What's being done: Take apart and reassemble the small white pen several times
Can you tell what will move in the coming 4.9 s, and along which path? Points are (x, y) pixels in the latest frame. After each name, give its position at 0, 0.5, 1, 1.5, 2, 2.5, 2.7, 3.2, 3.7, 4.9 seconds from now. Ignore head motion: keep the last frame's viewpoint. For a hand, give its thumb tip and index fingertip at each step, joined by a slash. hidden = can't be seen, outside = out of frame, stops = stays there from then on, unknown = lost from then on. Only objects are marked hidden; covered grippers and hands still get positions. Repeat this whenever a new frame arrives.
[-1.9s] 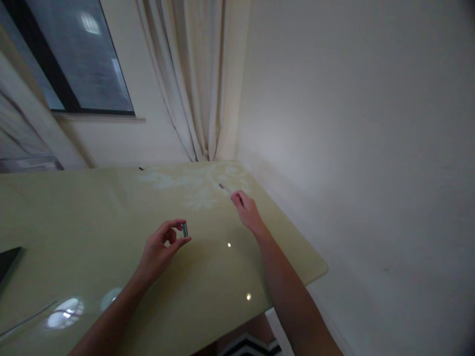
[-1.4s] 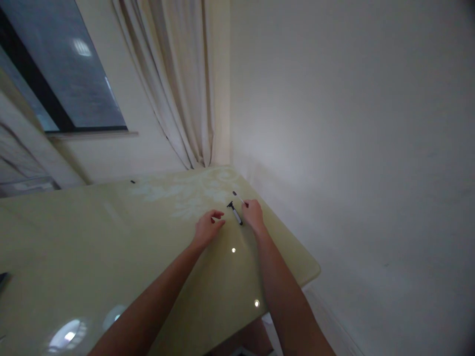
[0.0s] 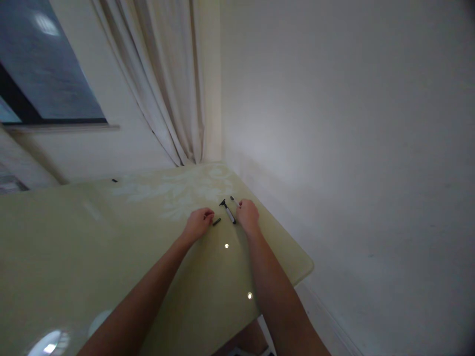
white toothbrush: (237, 205) (238, 204) (238, 205) (238, 205) (238, 204) (237, 204) (237, 203) (228, 206) (228, 206) (160, 228)
black and silver razor handle: (229, 214) (229, 214) (229, 214) (229, 214) (229, 214) (229, 214) (229, 214) (224, 207) (165, 224) (150, 229)
razor blade cartridge: (217, 222) (215, 217) (217, 222) (218, 219) (220, 216) (216, 214) (217, 215) (154, 232) (145, 237) hidden
razor blade cartridge: (222, 202) (222, 202) (222, 202) (222, 202) (222, 202) (222, 202) (222, 202) (220, 203) (161, 219) (149, 223)
left hand: (212, 215)/(215, 217) (215, 220)/(219, 217) (218, 225)/(222, 219) (221, 223)/(220, 215) (222, 221)/(222, 211) (219, 218)/(216, 210) (220, 218)/(217, 212) (156, 233)/(154, 230) (147, 240)/(147, 234) (166, 245)/(168, 238)
right hand: (241, 207)/(239, 207) (240, 207)/(238, 206) (240, 207)/(238, 206) (240, 207)/(238, 206) (240, 207)/(238, 206) (241, 206)/(239, 205) (238, 204)/(238, 202) (229, 211)/(229, 210) (173, 229)/(173, 227) (179, 229)/(177, 224)

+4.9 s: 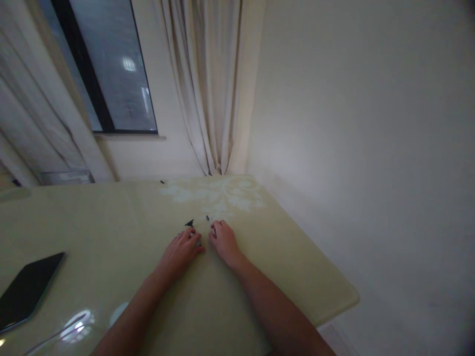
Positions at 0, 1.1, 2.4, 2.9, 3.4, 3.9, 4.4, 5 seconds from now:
black and silver razor handle: (190, 227) (190, 226) (187, 236) (188, 229) (214, 228) (215, 239) (215, 240) (247, 211)
razor blade cartridge: (189, 222) (187, 222) (185, 221) (188, 214) (209, 223) (207, 236) (205, 235) (226, 228)
left hand: (199, 245)/(201, 239) (197, 240)/(197, 237) (179, 231)/(176, 236) (192, 236)/(186, 246) (206, 233)/(205, 225) (209, 244)/(209, 231) (207, 242)/(207, 228) (231, 234)/(227, 225)
right hand: (211, 232)/(209, 228) (198, 246)/(199, 239) (208, 241)/(207, 239) (208, 231)/(207, 234) (215, 227)/(211, 236) (214, 238)/(215, 250) (215, 237)/(218, 248) (248, 199)/(242, 211)

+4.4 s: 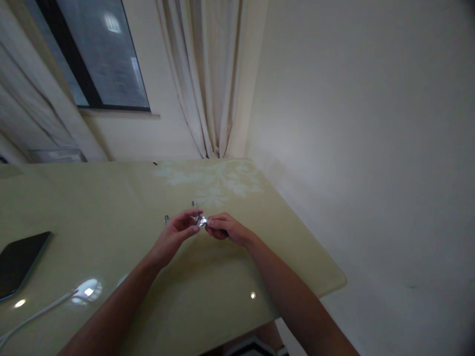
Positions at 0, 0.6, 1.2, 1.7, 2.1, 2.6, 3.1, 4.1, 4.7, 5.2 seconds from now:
black and silver razor handle: (208, 224) (242, 197) (254, 198) (241, 206) (223, 214) (222, 213) (223, 214) (220, 215) (216, 216) (207, 219)
razor blade cartridge: (166, 220) (166, 220) (166, 220) (165, 220) (201, 221) (205, 220) (205, 217) (201, 218) (201, 218) (196, 216)
razor blade cartridge: (198, 220) (222, 213) (231, 211) (239, 209) (245, 207) stops
left hand: (199, 226)/(200, 213) (226, 219)/(222, 210) (235, 216)/(231, 203) (166, 224)/(162, 217) (201, 227)/(202, 213) (204, 224)/(204, 214) (205, 224)/(206, 225) (205, 225)/(203, 210) (206, 224)/(205, 212) (200, 222)/(202, 208)
right hand: (207, 222)/(211, 233) (244, 184)/(238, 196) (258, 183)/(251, 193) (240, 190)/(235, 201) (207, 218)/(205, 219) (207, 219)/(208, 220) (207, 216)/(209, 218) (204, 221)/(207, 219) (204, 217)/(203, 223) (208, 214)/(201, 228)

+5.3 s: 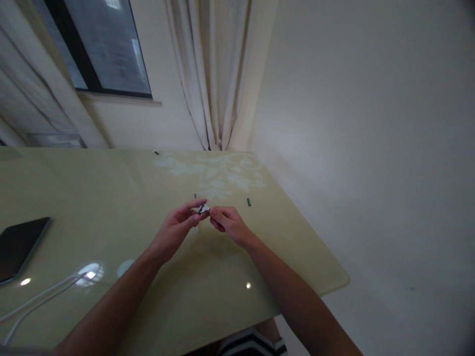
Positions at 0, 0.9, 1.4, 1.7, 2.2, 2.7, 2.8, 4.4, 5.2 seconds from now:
white toothbrush: (196, 198) (196, 198) (196, 198) (196, 198) (196, 198) (196, 198) (196, 198) (246, 190) (223, 206)
black and silver razor handle: (210, 213) (208, 214) (209, 214) (208, 214) (211, 212) (256, 191) (257, 192) (260, 204) (260, 204)
razor blade cartridge: (201, 210) (201, 210) (202, 211) (201, 210) (200, 210) (250, 183) (252, 184) (254, 193) (254, 193)
razor blade cartridge: (249, 202) (249, 202) (249, 202) (249, 202) (249, 202) (249, 202) (249, 202) (219, 215) (210, 216)
left hand: (202, 215)/(205, 201) (203, 215)/(204, 203) (205, 218)/(205, 205) (203, 217)/(204, 203) (203, 216)/(204, 204) (203, 219)/(192, 222) (203, 220)/(191, 224) (223, 219)/(218, 209) (214, 222)/(207, 216)
right hand: (211, 208)/(202, 221) (208, 212)/(210, 226) (209, 213)/(216, 227) (210, 209)/(209, 226) (205, 214)/(203, 221) (251, 188)/(253, 191) (253, 189)/(254, 192) (232, 190)/(231, 201) (213, 214)/(216, 217)

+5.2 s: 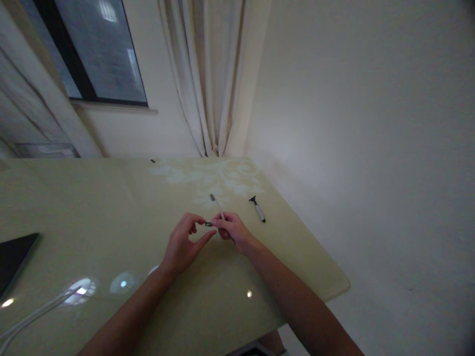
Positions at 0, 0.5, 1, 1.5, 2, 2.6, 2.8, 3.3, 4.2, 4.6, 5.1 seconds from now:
white toothbrush: (221, 215) (218, 217) (216, 215) (216, 216) (214, 217) (214, 216) (213, 219) (212, 221) (217, 213) (211, 222) (217, 214)
razor blade cartridge: (209, 224) (213, 231) (198, 216) (199, 217) (198, 216) (197, 215) (195, 215) (196, 215) stops
left hand: (212, 230)/(205, 224) (214, 234)/(214, 221) (201, 221)/(198, 211) (201, 221)/(199, 211) (201, 221)/(198, 209) (200, 221)/(196, 209) (199, 220)/(194, 208) (199, 220)/(195, 209) (201, 222)/(197, 211) stops

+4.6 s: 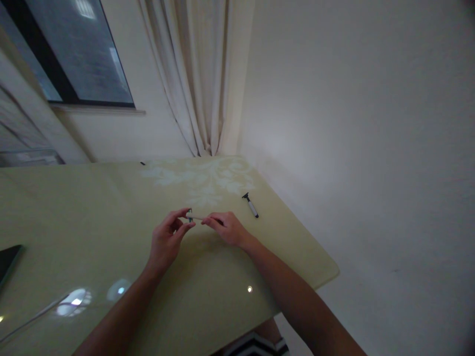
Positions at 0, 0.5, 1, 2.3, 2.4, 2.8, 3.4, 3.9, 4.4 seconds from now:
white toothbrush: (204, 221) (210, 212) (209, 214) (207, 221) (209, 215) stops
right hand: (205, 217)/(203, 224) (208, 215)/(206, 221) (207, 216)/(209, 226) (206, 220)/(215, 231) (208, 216)/(218, 228) (209, 217)/(218, 228) (208, 218)/(210, 227) stops

